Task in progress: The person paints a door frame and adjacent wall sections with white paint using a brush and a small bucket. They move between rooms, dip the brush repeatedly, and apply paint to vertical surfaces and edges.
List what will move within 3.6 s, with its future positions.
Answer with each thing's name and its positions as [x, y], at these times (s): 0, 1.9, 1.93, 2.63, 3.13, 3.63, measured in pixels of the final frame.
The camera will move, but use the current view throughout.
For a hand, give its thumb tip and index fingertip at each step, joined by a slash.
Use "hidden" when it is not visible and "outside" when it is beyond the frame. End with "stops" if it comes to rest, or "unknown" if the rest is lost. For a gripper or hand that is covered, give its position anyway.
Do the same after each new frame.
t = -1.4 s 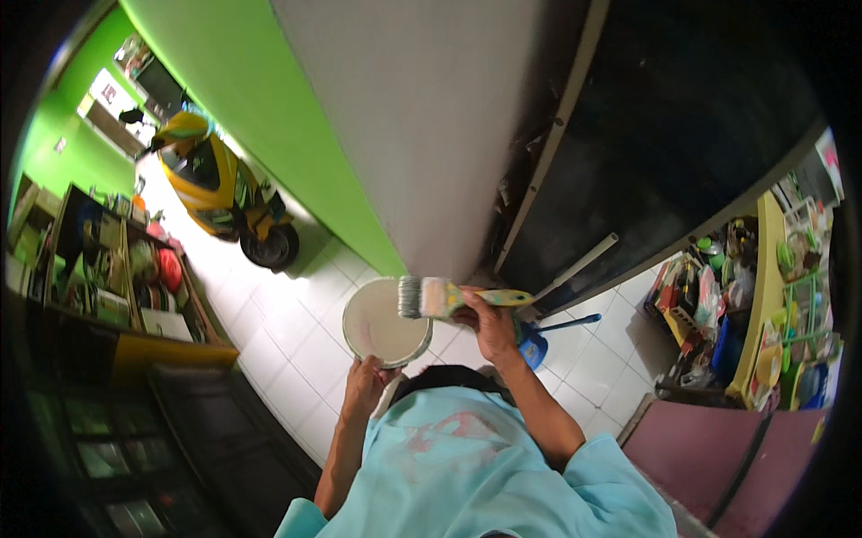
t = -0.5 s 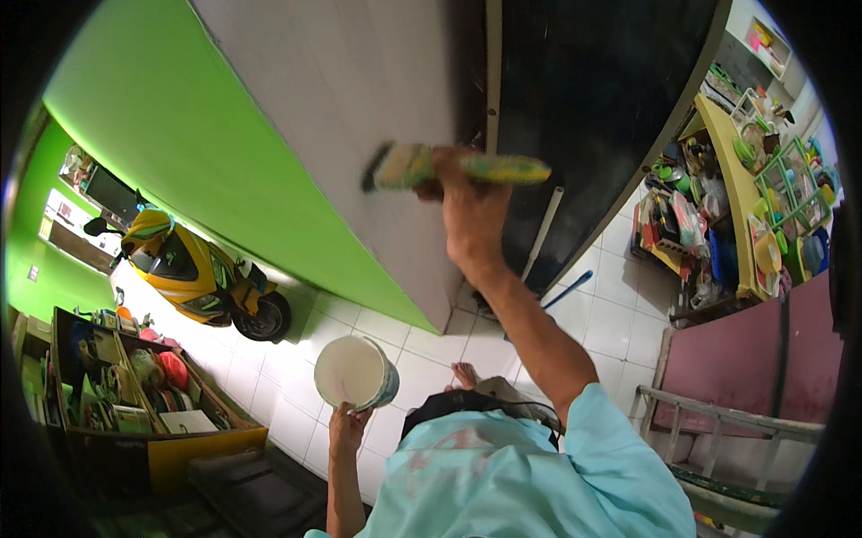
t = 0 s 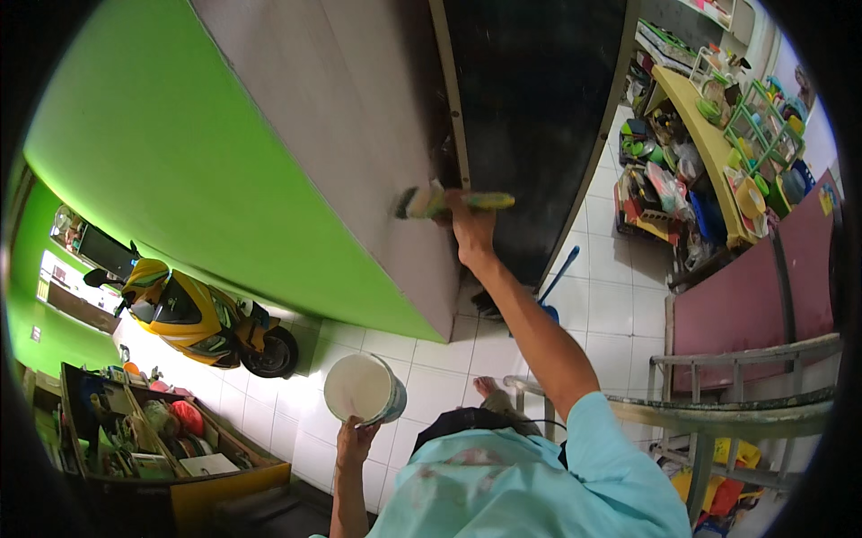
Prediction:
yellow-handled paintbrush: [450, 202] outside outside outside outside outside
small paint bucket: [364, 390] [375, 384] stops
left hand: [363, 420]/[362, 408] [383, 411]/[376, 402] [385, 413]/[377, 405] [390, 407]/[373, 403] [387, 410]/[369, 409] [386, 403]/[373, 401]
right hand: [442, 187]/[446, 185] outside outside outside outside outside

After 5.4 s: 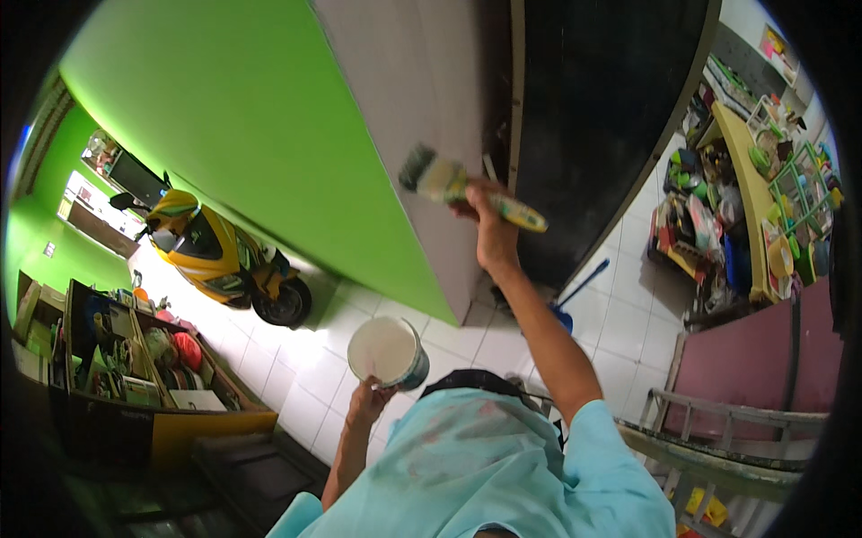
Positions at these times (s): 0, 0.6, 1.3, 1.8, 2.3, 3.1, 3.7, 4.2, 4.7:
yellow-handled paintbrush: [465, 188] [474, 308] [427, 329] [466, 325] [487, 226] [464, 254] [472, 264] [477, 280] [470, 231]
small paint bucket: [388, 354] [405, 344] [434, 341] [421, 329] [410, 322] [389, 328] stops
left hand: [372, 376]/[380, 375] [394, 370]/[392, 357] [416, 364]/[412, 350] [405, 355]/[407, 342] [394, 352]/[402, 340] [373, 356]/[380, 349] [369, 356]/[375, 349] stops
right hand: [471, 189]/[468, 183] [465, 311]/[467, 305] [426, 338]/[421, 323] [472, 324]/[471, 318] [498, 240]/[498, 225] [464, 260]/[466, 249] [470, 272]/[472, 258] [471, 276]/[474, 272] [472, 229]/[472, 222]

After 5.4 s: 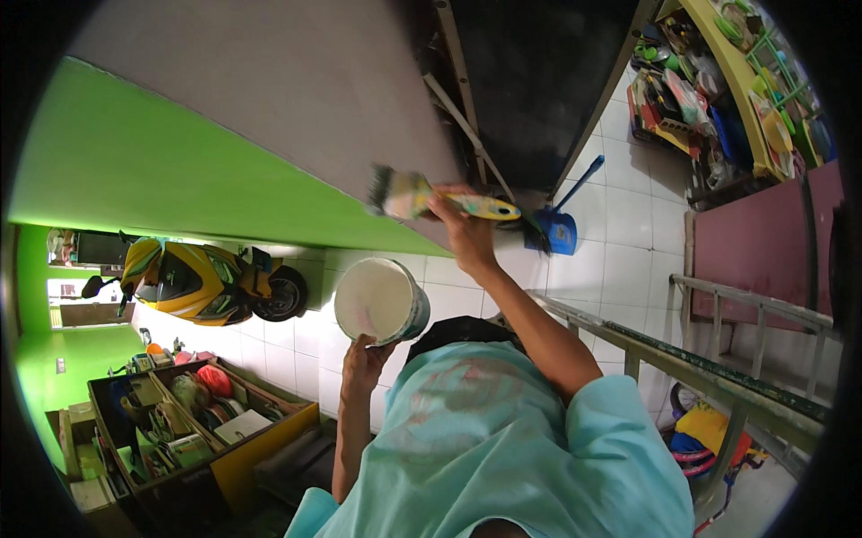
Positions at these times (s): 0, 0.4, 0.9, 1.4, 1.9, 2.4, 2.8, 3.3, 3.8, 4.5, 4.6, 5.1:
yellow-handled paintbrush: [436, 200] [427, 92] [458, 181] outside [484, 213] [423, 268] [418, 291] [467, 244] [464, 213] [439, 185] [460, 195] [446, 79]
small paint bucket: [381, 301] [380, 301] [380, 302] [388, 301] [397, 295] [426, 287] [429, 293] [409, 289] [388, 309] stops
left hand: [370, 337]/[377, 321] [370, 336]/[379, 322] [371, 337]/[379, 323] [376, 336]/[383, 322] [382, 330]/[393, 314] [413, 321]/[410, 304] [415, 326]/[415, 308] [399, 327]/[403, 310] [379, 346]/[384, 333] stops
right hand: [431, 194]/[433, 187] [419, 88]/[424, 85] [449, 175]/[453, 171] outside [479, 212]/[478, 206] [424, 279]/[413, 268] [418, 297]/[408, 288] [476, 241]/[470, 233] [459, 210]/[459, 205] [441, 180]/[439, 174] [453, 187]/[453, 184] [448, 92]/[445, 74]

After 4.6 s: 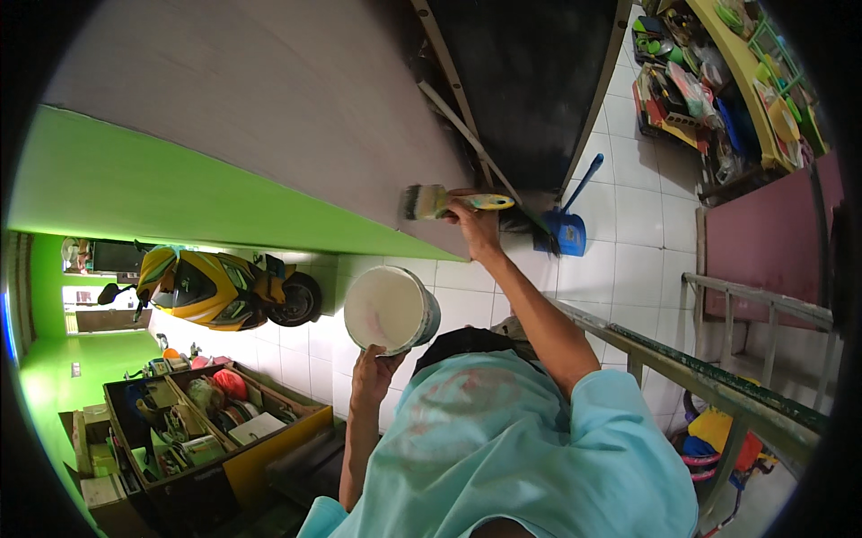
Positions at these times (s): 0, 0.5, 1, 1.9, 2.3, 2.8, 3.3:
yellow-handled paintbrush: [454, 202] [424, 90] [419, 118] [422, 137] [448, 166] [396, 86] [441, 161]
right hand: [446, 195]/[446, 191] [426, 104]/[425, 85] [430, 128]/[424, 117] [415, 134]/[413, 129] [437, 160]/[438, 157] [404, 84]/[402, 79] [437, 160]/[437, 157]

